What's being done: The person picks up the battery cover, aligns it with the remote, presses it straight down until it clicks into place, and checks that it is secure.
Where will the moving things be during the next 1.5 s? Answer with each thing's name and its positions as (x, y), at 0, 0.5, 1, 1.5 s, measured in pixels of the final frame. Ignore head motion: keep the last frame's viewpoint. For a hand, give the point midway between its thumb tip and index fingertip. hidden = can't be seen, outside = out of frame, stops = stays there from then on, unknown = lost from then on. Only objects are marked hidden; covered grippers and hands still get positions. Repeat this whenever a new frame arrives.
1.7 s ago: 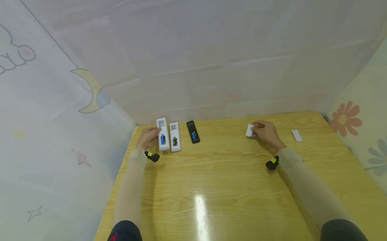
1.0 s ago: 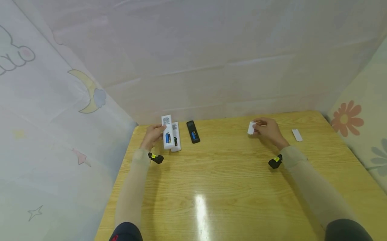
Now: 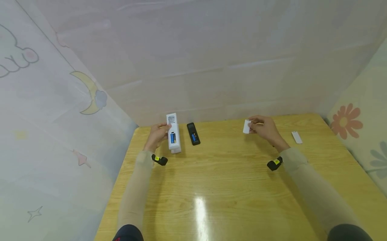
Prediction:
white remote control: (173, 131) (175, 130) (179, 131) (182, 131)
left hand: (172, 124) (174, 124) (178, 124) (182, 124)

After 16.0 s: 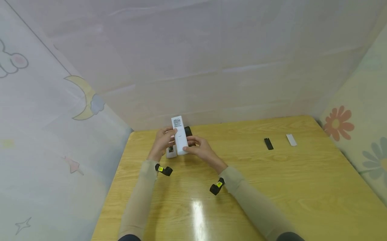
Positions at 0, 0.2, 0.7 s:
white remote control: (180, 135) (177, 135) (169, 138)
left hand: (179, 128) (176, 129) (167, 131)
right hand: (188, 144) (186, 144) (177, 147)

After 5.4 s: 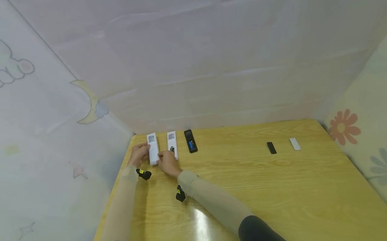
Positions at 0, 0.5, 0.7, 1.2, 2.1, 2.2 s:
right hand: (161, 158) (160, 159) (160, 160) (161, 167) (161, 160) (161, 160)

